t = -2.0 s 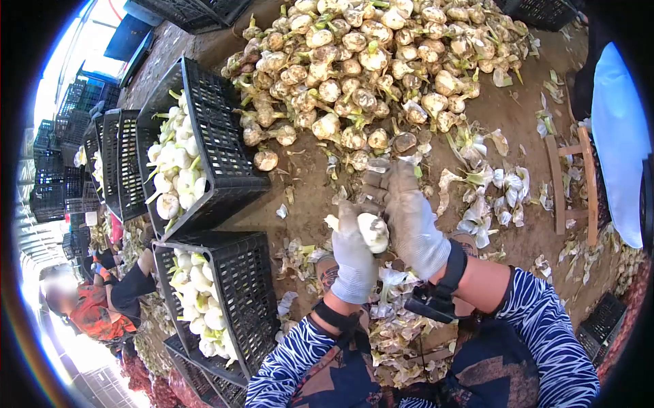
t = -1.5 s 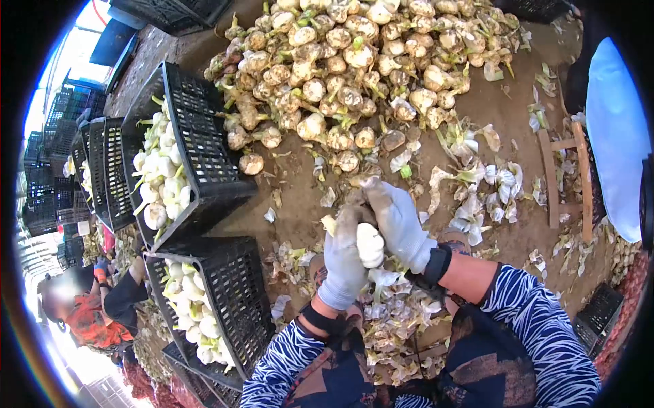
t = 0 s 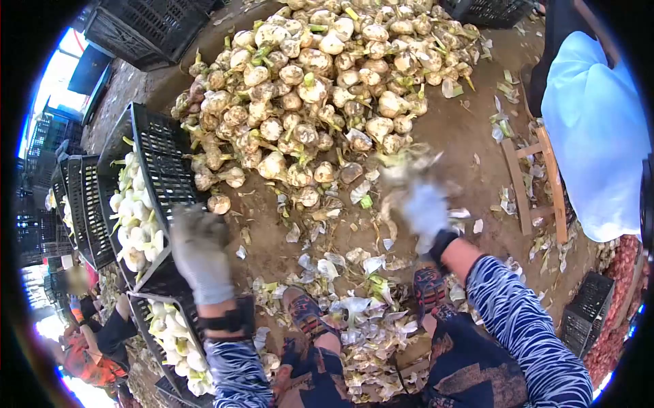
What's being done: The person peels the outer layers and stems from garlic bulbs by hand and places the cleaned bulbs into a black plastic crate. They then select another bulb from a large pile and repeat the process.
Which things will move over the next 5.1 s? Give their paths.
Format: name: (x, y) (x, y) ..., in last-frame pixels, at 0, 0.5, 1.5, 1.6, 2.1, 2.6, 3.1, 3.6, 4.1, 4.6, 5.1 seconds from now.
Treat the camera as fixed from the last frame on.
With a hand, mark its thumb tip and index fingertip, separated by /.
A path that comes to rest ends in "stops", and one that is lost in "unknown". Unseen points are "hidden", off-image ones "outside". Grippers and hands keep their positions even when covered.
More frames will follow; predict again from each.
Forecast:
garlic bulb: (350, 171) (342, 198) (322, 264) (314, 268) (297, 274) (326, 287) (327, 285) (321, 272) (320, 257) (325, 263) (319, 261)
left hand: (179, 219)/(185, 205) (354, 187)/(348, 160) (324, 277)/(292, 247) (308, 276)/(289, 252) (276, 280)/(279, 259) (294, 275)/(325, 279) (306, 266)/(324, 268) (315, 273)/(314, 251) (294, 256)/(306, 234) (298, 260)/(316, 242) (292, 262)/(302, 243)
right hand: (400, 199)/(415, 186) (344, 271)/(347, 263) (319, 264)/(306, 249) (316, 267)/(300, 252) (318, 299)/(295, 266) (352, 239)/(329, 217) (342, 287)/(337, 273) (345, 262)/(349, 253) (369, 223)/(369, 217) (318, 283)/(326, 245) (328, 269)/(330, 254)

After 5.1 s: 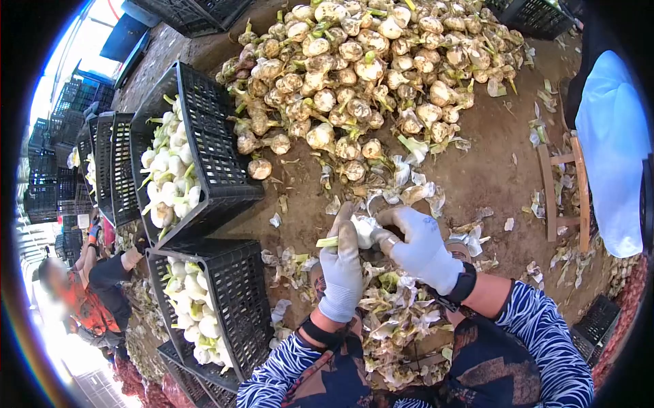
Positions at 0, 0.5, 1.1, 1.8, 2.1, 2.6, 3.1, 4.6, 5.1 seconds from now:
garlic bulb: (364, 232) (359, 238) (358, 232) (355, 241) (323, 256) (309, 241) (327, 242) hidden hidden
garlic bulb: (372, 149) (372, 149) (372, 149) (372, 149) (372, 149) (372, 149) (372, 149) (368, 239) (367, 240)
left hand: (341, 226)/(349, 211) (339, 231)/(340, 205) (350, 236)/(332, 201) (348, 241)/(331, 209) (309, 233)/(333, 207) (296, 231)/(313, 220) (310, 228)/(329, 222) (383, 250)/(361, 218) (371, 243)/(358, 212)
right hand: (378, 236)/(380, 222) (395, 220)/(396, 188) (381, 235)/(377, 226) (374, 226)/(376, 222) (389, 218)/(395, 208) (365, 304)/(356, 294) (359, 231)/(358, 220) (369, 226)/(372, 223) (388, 224)/(374, 223)

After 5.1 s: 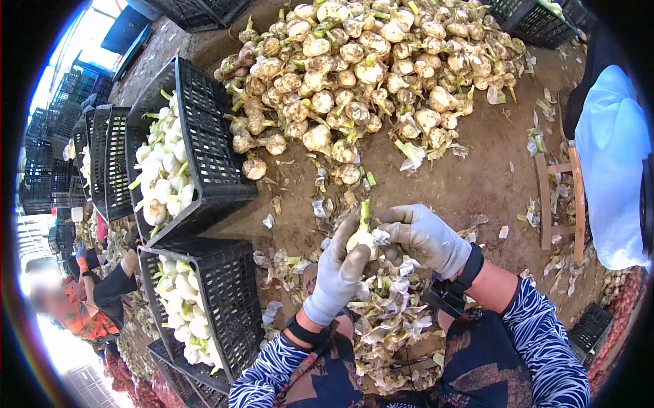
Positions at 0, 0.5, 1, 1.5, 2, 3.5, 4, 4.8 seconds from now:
garlic bulb: (362, 245) (365, 252) (363, 249) (350, 241) (353, 259) (358, 240) (344, 248) (348, 246)
left hand: (366, 250)/(353, 217) (367, 263)/(345, 208) (348, 257)/(347, 205) (318, 243)/(351, 207) (321, 262)/(353, 220) (338, 226)/(350, 218) (313, 228)/(354, 238) (332, 240)/(347, 230)
right hand: (383, 231)/(370, 229) (376, 235)/(371, 238) (378, 232)/(367, 231) (368, 229)/(360, 233) (366, 239)/(363, 251) (369, 271)/(367, 255) (411, 231)/(397, 203) (365, 253)/(359, 229)

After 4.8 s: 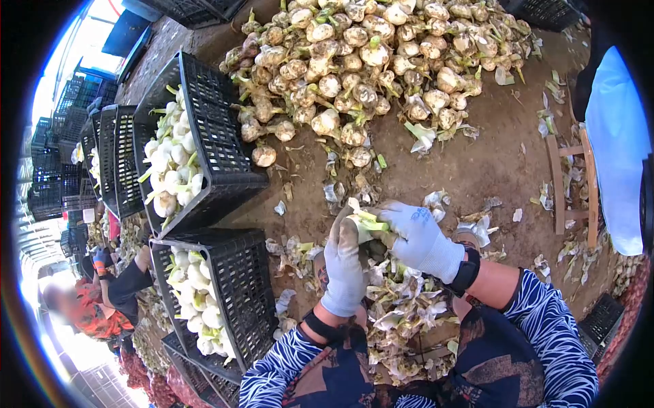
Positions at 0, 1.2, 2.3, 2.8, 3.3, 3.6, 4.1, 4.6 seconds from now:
garlic bulb: (359, 226) (365, 216) (322, 227) (320, 221) hidden hidden hidden hidden
garlic bulb: (360, 157) (360, 157) (360, 157) (360, 157) (358, 159) (356, 194) (359, 208) (363, 215)
left hand: (342, 221)/(358, 212) (354, 223)/(365, 203) (315, 212)/(336, 188) (315, 211)/(307, 192) (343, 206)/(323, 182) (371, 209)/(348, 178) (376, 222)/(352, 192) (378, 229)/(356, 193)
right hand: (376, 235)/(370, 210) (386, 217)/(389, 207) (384, 271)/(374, 265) (349, 305)/(334, 287) (351, 164)/(357, 156) (362, 176)/(363, 183) (385, 200)/(366, 196) (380, 205)/(376, 200)

